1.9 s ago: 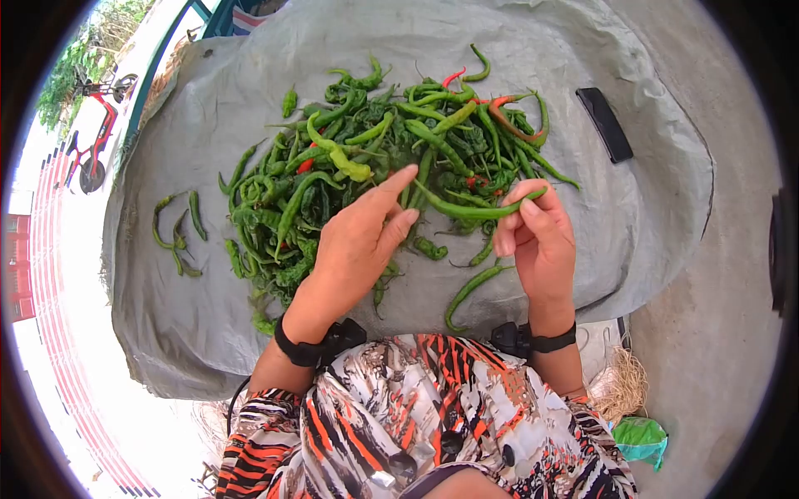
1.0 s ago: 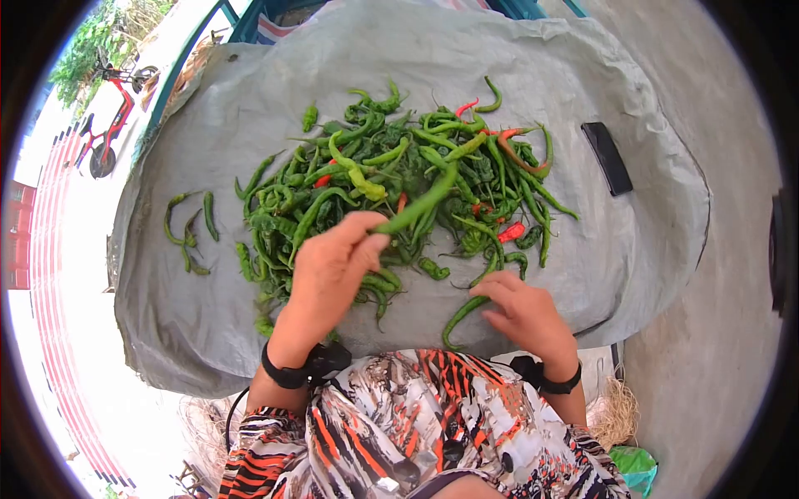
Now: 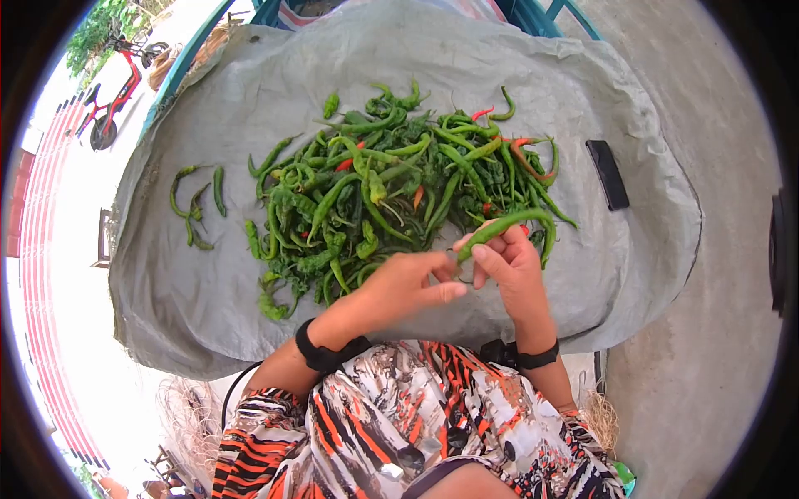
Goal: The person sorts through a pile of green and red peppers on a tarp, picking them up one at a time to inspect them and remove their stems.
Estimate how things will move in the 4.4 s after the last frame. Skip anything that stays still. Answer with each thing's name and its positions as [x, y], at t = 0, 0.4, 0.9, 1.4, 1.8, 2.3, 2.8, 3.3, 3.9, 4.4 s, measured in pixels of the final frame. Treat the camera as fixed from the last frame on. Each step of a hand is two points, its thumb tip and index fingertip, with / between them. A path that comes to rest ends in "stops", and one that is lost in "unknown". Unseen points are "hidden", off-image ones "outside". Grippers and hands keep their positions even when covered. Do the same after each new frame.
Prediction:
long hooked green pepper: [512, 220] [471, 225] [524, 194] [469, 222] [478, 227] [485, 247] [531, 193] hidden hidden hidden
curved orange-brown pepper: [527, 166] [527, 166] [527, 166] [527, 166] [527, 166] [527, 166] [527, 166] [527, 166] [529, 155] [457, 214]
long wrinkled green pepper: hidden hidden hidden hidden hidden hidden hidden [434, 238] [463, 256] [457, 262]
left hand: [453, 280]/[452, 266] [419, 265]/[420, 252] [440, 265]/[439, 229] [428, 257]/[427, 246] [441, 266]/[442, 242] [439, 247]/[447, 227] [458, 279]/[468, 255] [454, 260]/[456, 238] [442, 263]/[449, 241] [459, 243]/[439, 219]
right hand: [476, 248]/[475, 237] [494, 216]/[502, 189] [504, 224]/[500, 206] [501, 247]/[508, 229] [510, 239]/[516, 226] [508, 250]/[512, 228] [534, 240]/[539, 221] [524, 239]/[526, 223] [542, 186]/[541, 164] [469, 245]/[472, 215]

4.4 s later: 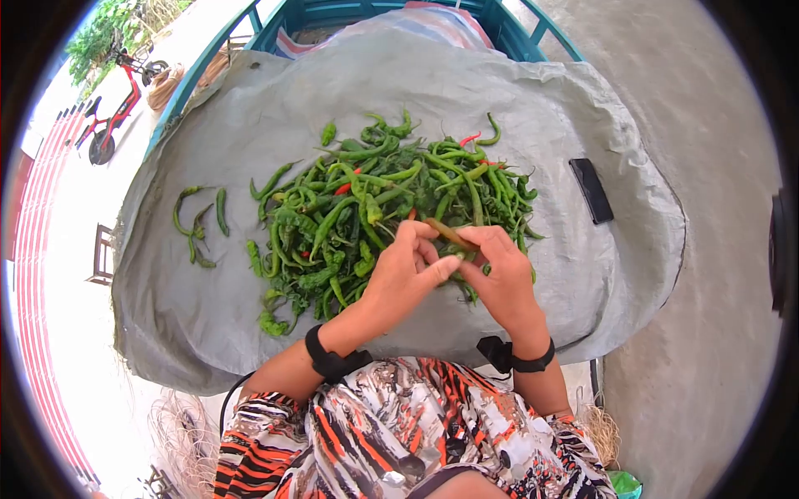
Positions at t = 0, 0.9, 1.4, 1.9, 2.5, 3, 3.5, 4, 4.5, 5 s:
curved orange-brown pepper: [449, 233] [431, 247] [462, 267] [545, 204] [547, 207] [547, 207] [547, 207] hidden hidden hidden
curved olive-green pepper: hidden hidden hidden [451, 254] [499, 224] [527, 224] [551, 225] [551, 225] hidden hidden
left hand: [452, 260]/[433, 239] [432, 284]/[415, 277] [426, 281]/[416, 271] [407, 259]/[417, 251] [417, 260]/[425, 240] [397, 247]/[405, 238] [441, 235]/[446, 208] [429, 222]/[436, 187] [433, 234]/[436, 185] [431, 226]/[433, 205]
right hand: [462, 261]/[463, 233] [446, 246]/[450, 216] [458, 231]/[451, 227] [557, 226]/[570, 219] [520, 252]/[525, 231] [531, 172]/[537, 171] [487, 201]/[469, 202] [534, 182]/[534, 168] [498, 152]/[490, 133] [491, 156]/[491, 151]

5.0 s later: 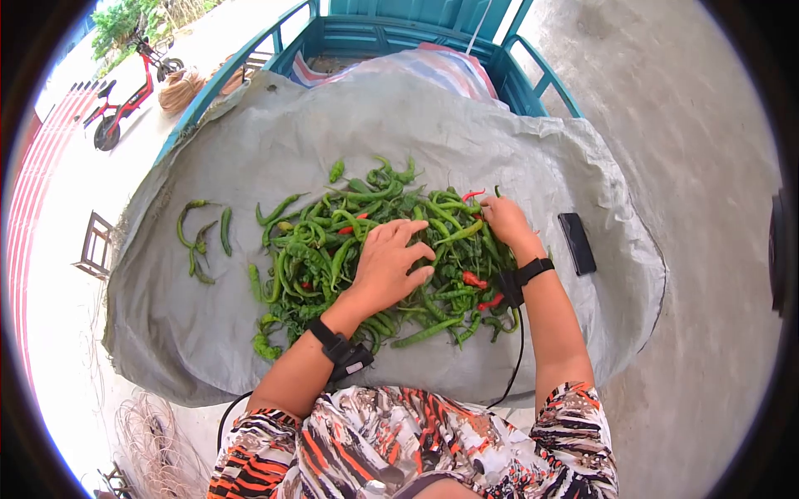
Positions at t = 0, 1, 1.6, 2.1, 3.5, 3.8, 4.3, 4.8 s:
slender light green pepper: [461, 233] [444, 244] [512, 248] hidden hidden hidden hidden hidden
left hand: [426, 271]/[429, 252] [419, 264]/[419, 247] [414, 267]/[416, 244] [394, 243]/[417, 241] [430, 300]/[434, 279] [429, 293]/[433, 275] [424, 281]/[429, 261] [419, 271]/[417, 249]
right hand: [485, 208]/[485, 203] [487, 254]/[481, 244] [547, 261]/[528, 244] [461, 282]/[450, 267] [462, 291]/[454, 283] [475, 282]/[467, 280] [535, 270]/[532, 263] [456, 289]/[456, 273]

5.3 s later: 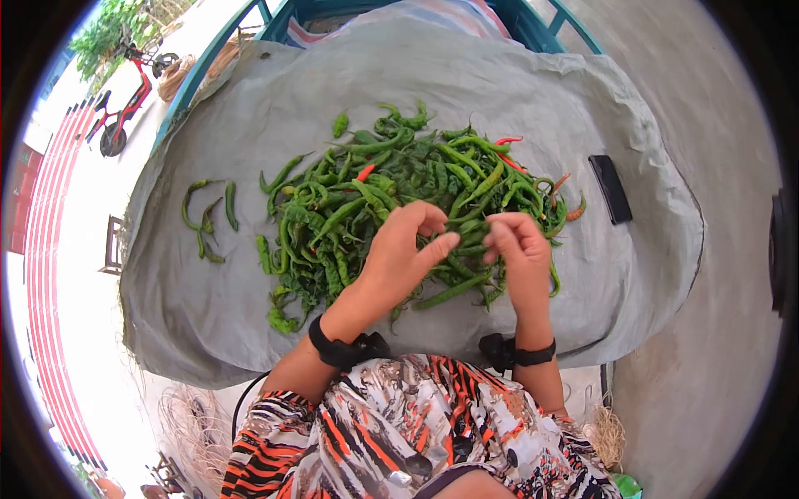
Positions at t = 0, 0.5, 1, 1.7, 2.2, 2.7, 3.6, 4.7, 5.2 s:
small curled green pepper: [469, 228] [517, 145] [517, 145] [517, 145] hidden hidden hidden hidden hidden
small crinkled dark green pepper: hidden hidden [451, 215] [498, 208] [513, 117] stops
thick dark green pepper: hidden hidden hidden hidden hidden [437, 211] [532, 158] hidden hidden
left hand: [447, 242]/[438, 223] [427, 195]/[428, 175] [428, 208]/[431, 202] [444, 202]/[439, 181] [449, 190]/[446, 170] [402, 198]/[412, 206] [408, 204]/[413, 186] [408, 214]/[413, 202] [437, 225]/[446, 219]
right hand: [500, 226]/[493, 219] [524, 223]/[521, 210] [471, 244]/[469, 223] [505, 230]/[494, 240] [521, 212]/[508, 204] [469, 240]/[464, 218] [547, 207]/[545, 192] [462, 269]/[453, 258] [495, 239]/[488, 214]

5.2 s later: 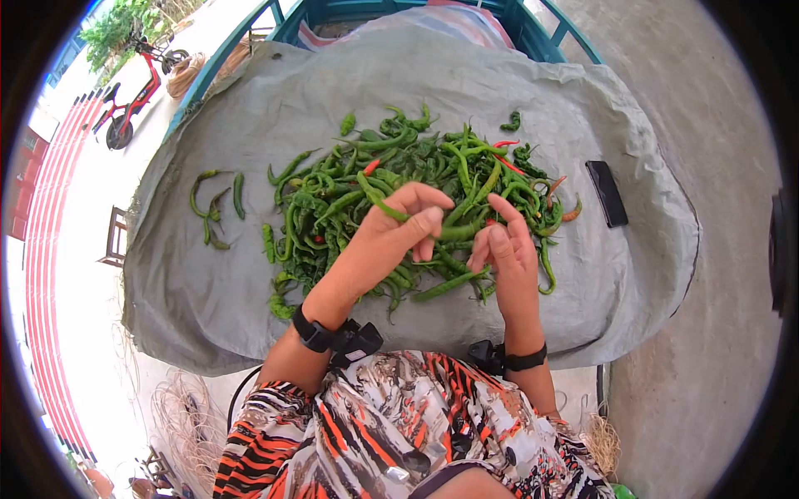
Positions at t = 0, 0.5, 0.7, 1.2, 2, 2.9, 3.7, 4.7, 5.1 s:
long wavy green pepper: [422, 225] [474, 193] hidden hidden hidden hidden hidden hidden hidden
wrinkled dark green pepper: hidden hidden hidden hidden hidden [465, 203] [485, 202] hidden hidden
left hand: [438, 210]/[446, 207] [425, 205]/[430, 178] [412, 214]/[438, 193] [429, 208]/[444, 194] [444, 203]/[445, 187] [441, 195]/[430, 180] [425, 177]/[423, 164] [427, 214]/[436, 201] [432, 256]/[444, 245]
right hand: [492, 228]/[486, 207] [524, 217]/[512, 214] [547, 196]/[542, 183] [457, 246]/[457, 222] [547, 200]/[543, 187] [492, 222]/[488, 204] [516, 214]/[511, 207] [495, 215]/[489, 201] [519, 205]/[496, 203]

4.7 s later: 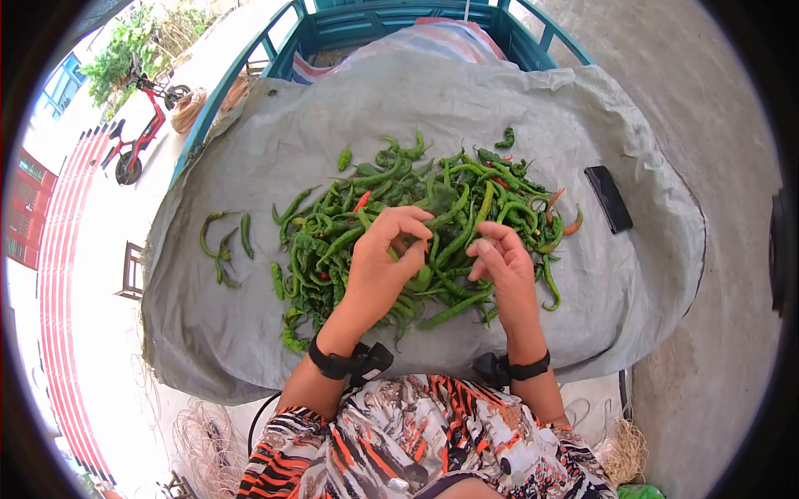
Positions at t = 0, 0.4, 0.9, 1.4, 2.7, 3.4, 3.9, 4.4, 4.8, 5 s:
thin dark green pepper: hidden [460, 272] [516, 175] hidden hidden hidden hidden hidden hidden hidden
curled dark green pepper: hidden hidden [426, 236] [448, 243] hidden hidden hidden hidden hidden hidden
small bumpy light green pepper: hidden hidden hidden hidden [443, 268] [507, 171] stops
short wrinkled dark green pepper: hidden hidden hidden hidden hidden hidden hidden [446, 247] [428, 249] [457, 228]
left hand: [418, 248]/[424, 236] [425, 287]/[434, 277] [414, 253]/[417, 229] [435, 272]/[441, 255] [434, 281]/[447, 254] [435, 225]/[448, 200] [444, 228]/[455, 185] [429, 259]/[434, 228] [406, 251]/[399, 228] [403, 249]/[410, 225]
right hand: [485, 242]/[479, 228] [508, 230]/[486, 229] [551, 204]/[554, 182] [460, 242]/[460, 236] [466, 248]/[455, 249] [505, 242]/[498, 230] [503, 245]/[495, 237] [455, 266]/[456, 240] [455, 252]/[454, 242] [475, 238]/[470, 231]

